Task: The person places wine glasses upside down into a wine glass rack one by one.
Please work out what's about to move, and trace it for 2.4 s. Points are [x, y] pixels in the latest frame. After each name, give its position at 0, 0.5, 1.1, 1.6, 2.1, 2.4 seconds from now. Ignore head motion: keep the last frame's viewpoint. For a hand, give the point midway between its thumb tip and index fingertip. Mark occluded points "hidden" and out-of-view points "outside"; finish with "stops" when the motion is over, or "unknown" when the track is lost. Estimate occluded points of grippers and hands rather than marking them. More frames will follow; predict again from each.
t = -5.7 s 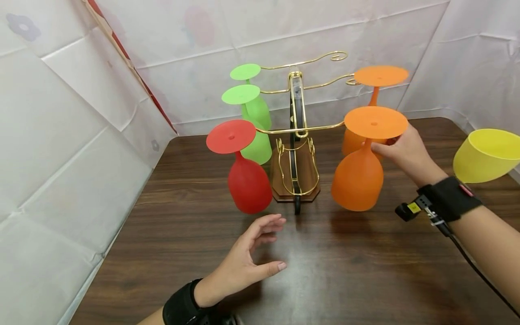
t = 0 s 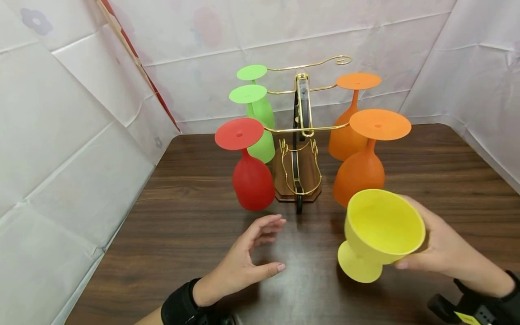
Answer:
yellow plastic wine glass: [377, 236] [326, 236] [308, 245] [318, 267] [318, 264] [322, 249]
left hand: [276, 241] [285, 237] [295, 246] [309, 269] [307, 270] [291, 257]
right hand: [382, 228] [325, 231] [324, 225] [318, 234] [313, 238] [319, 231]

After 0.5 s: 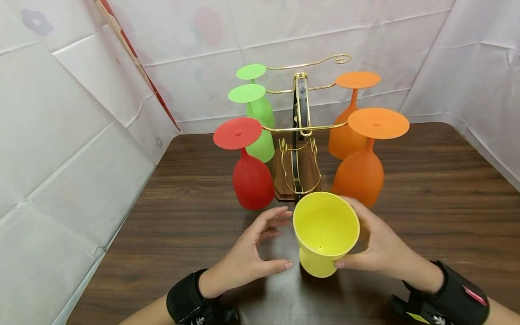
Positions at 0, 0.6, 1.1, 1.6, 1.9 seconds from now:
yellow plastic wine glass: [324, 235] [306, 244] [316, 266] [316, 263] [320, 248]
left hand: [283, 236] [294, 245] [307, 268] [305, 269] [289, 256]
right hand: [324, 230] [323, 224] [316, 233] [311, 238] [318, 230]

